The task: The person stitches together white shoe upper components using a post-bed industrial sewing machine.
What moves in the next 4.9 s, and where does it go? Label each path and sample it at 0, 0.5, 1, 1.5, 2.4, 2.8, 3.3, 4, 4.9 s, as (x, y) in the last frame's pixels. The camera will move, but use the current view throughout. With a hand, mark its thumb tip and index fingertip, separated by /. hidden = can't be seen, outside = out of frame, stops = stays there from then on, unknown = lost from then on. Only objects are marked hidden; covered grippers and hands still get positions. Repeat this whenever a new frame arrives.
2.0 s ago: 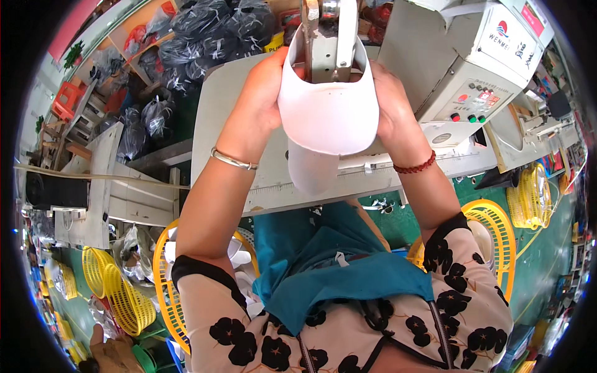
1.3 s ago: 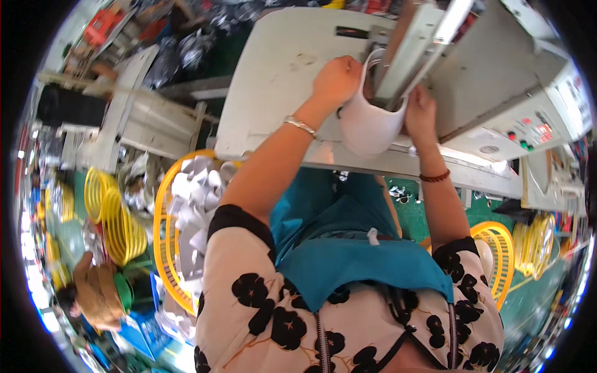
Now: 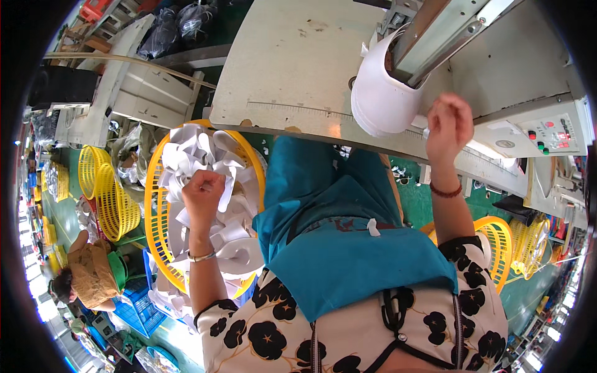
white shoe upper: hidden (239, 193) (271, 196) (272, 197) (261, 203) (292, 210) (333, 179) (415, 75) outside
left hand: (221, 177)/(219, 177) (236, 189)/(234, 187) (268, 210)/(256, 181) (273, 222)/(266, 194) (241, 169)/(238, 155) (240, 164)/(239, 154) (327, 165)/(327, 140) (476, 66)/(499, 73) unknown
right hand: (443, 104)/(439, 96) (254, 203)/(229, 181) (276, 192)/(275, 191) (290, 193)/(284, 189) (302, 224)/(286, 223) (339, 201)/(324, 196) (380, 156)/(373, 139) (521, 90)/(491, 71) unknown

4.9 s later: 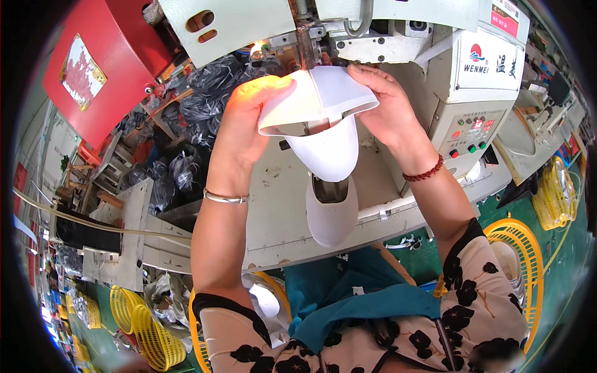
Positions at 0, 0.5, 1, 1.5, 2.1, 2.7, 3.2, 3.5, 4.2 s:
white shoe upper: (319, 117) (321, 135) (318, 142) (326, 166) (324, 204) (328, 214) (329, 216) (321, 224) (321, 224)
left hand: (283, 80)/(291, 83) (276, 71)/(292, 77) (278, 72)/(295, 81) (278, 81)/(292, 92) (320, 142)/(323, 145) (312, 160)/(316, 165) (307, 176)/(310, 175) (279, 249)/(281, 243) (298, 296)/(289, 292)
right hand: (355, 67)/(343, 71) (351, 66)/(338, 69) (351, 65)/(340, 69) (349, 75)/(344, 84) (355, 136)/(348, 134) (366, 149)/(364, 140) (363, 148)/(362, 138) (383, 138)/(383, 128) (379, 132)/(377, 124)

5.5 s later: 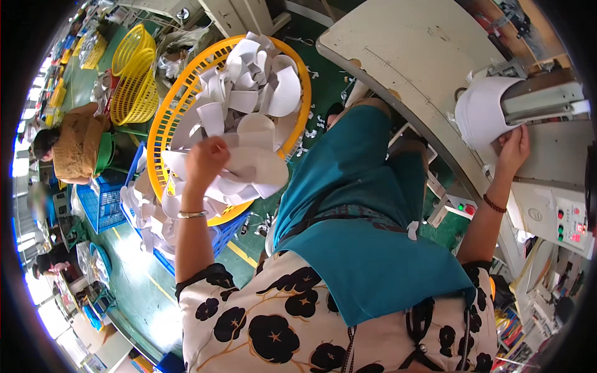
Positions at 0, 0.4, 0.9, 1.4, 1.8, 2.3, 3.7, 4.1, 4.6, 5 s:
white shoe upper: (219, 160) (205, 132) (246, 109) (297, 113) (284, 106) (195, 115) (413, 168) (462, 136) (519, 151) (549, 129)
bunch of white shoe uppers: (250, 168) (249, 149) (321, 148) (331, 120) (334, 123) (314, 117) (373, 78) (373, 78) hidden hidden
left hand: (223, 154)/(222, 144) (212, 91)/(213, 86) (336, 74)/(339, 66) (306, 127)/(313, 100) (303, 137)/(318, 121) (165, 101)/(166, 95) (393, 139)/(401, 116) (430, 119)/(440, 122) (533, 136)/(526, 139) (547, 139)/(555, 130)
right hand: (516, 125)/(515, 119) (525, 137)/(530, 130) (315, 129)/(322, 101) (340, 126)/(336, 115) (340, 115)/(333, 121) (350, 113)/(344, 119) (418, 171)/(420, 144) (493, 145)/(496, 123) (540, 173)/(528, 136) (557, 168)/(542, 146)

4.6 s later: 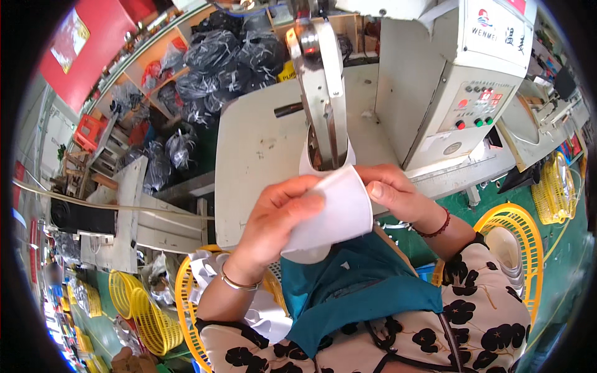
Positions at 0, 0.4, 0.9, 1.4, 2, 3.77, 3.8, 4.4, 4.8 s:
white shoe upper: (331, 213) (335, 155) (366, 135) (323, 84) (317, 65) (326, 119) (326, 121) (334, 115) (328, 157)
left hand: (319, 199)/(334, 188) (329, 182)/(327, 162) (285, 110)/(299, 108) (285, 65)/(302, 81) (265, 39)/(277, 43) (276, 50)/(290, 60) (278, 54)/(293, 63) (300, 78)/(313, 77) (298, 90)/(306, 105)
right hand: (366, 191)/(338, 175) (374, 161)/(352, 162) (348, 103)/(333, 124) (372, 61)/(352, 81) (351, 25)/(342, 34) (349, 45)/(340, 48) (348, 52)/(338, 56) (357, 84)/(342, 87) (352, 92)/(342, 94)

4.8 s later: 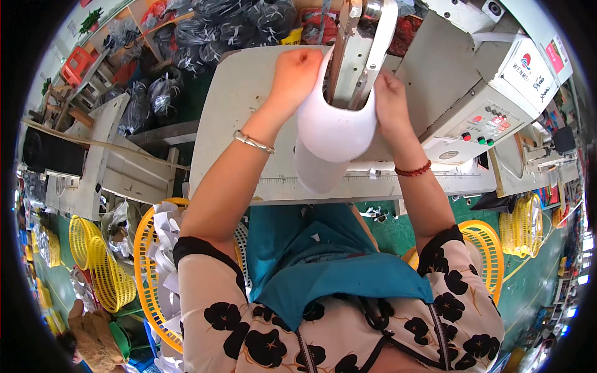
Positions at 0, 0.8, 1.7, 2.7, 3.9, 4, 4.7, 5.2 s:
white shoe upper: (336, 129) (320, 154) stops
white shoe upper: hidden hidden (232, 279) (216, 281) (233, 289) (237, 289) (194, 331) (234, 252)
bunch of white shoe uppers: hidden (212, 275) (203, 270) (195, 270) (200, 266) (197, 270) (194, 277) (166, 276)
left hand: (320, 55)/(323, 71) (205, 247)/(199, 253) (205, 265)/(197, 258) (192, 300)/(188, 293) (212, 293)/(205, 284) (215, 294)/(210, 285) (176, 345)/(173, 330) (207, 239)/(204, 214)
right hand: (372, 74)/(359, 73) (385, 138)/(383, 133) (225, 267)/(208, 253) (218, 249)/(208, 242) (212, 269)/(214, 262) (210, 267)/(214, 261) (191, 252)/(199, 249) (229, 235)/(233, 234)

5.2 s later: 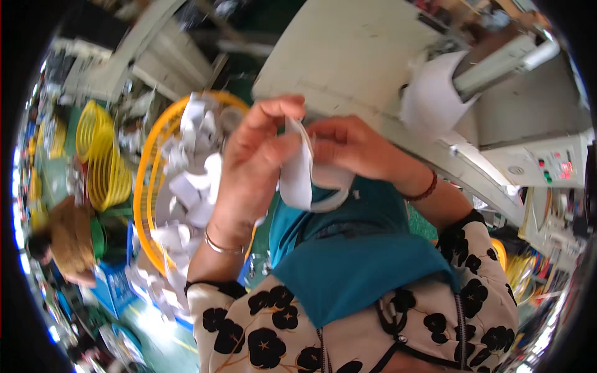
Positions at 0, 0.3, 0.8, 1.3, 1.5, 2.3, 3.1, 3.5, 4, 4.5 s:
white shoe upper: (306, 173) (429, 128) (518, 45) (515, 41) (514, 43) (498, 47) (487, 60) (468, 66) (470, 66) (463, 96)
left hand: (287, 141)/(294, 108) (423, 111)/(422, 100) (512, 2)/(512, 9) outside outside outside outside outside/(477, 15) (464, 22)/(475, 33) (466, 19)/(476, 32)
right hand: (303, 149)/(300, 152) (442, 117)/(431, 120) (550, 64)/(540, 56) (548, 54)/(538, 41) (547, 51)/(536, 38) (544, 49)/(533, 36) (536, 44)/(527, 39) (511, 44)/(500, 38) (495, 66)/(485, 57) (508, 68)/(491, 59)

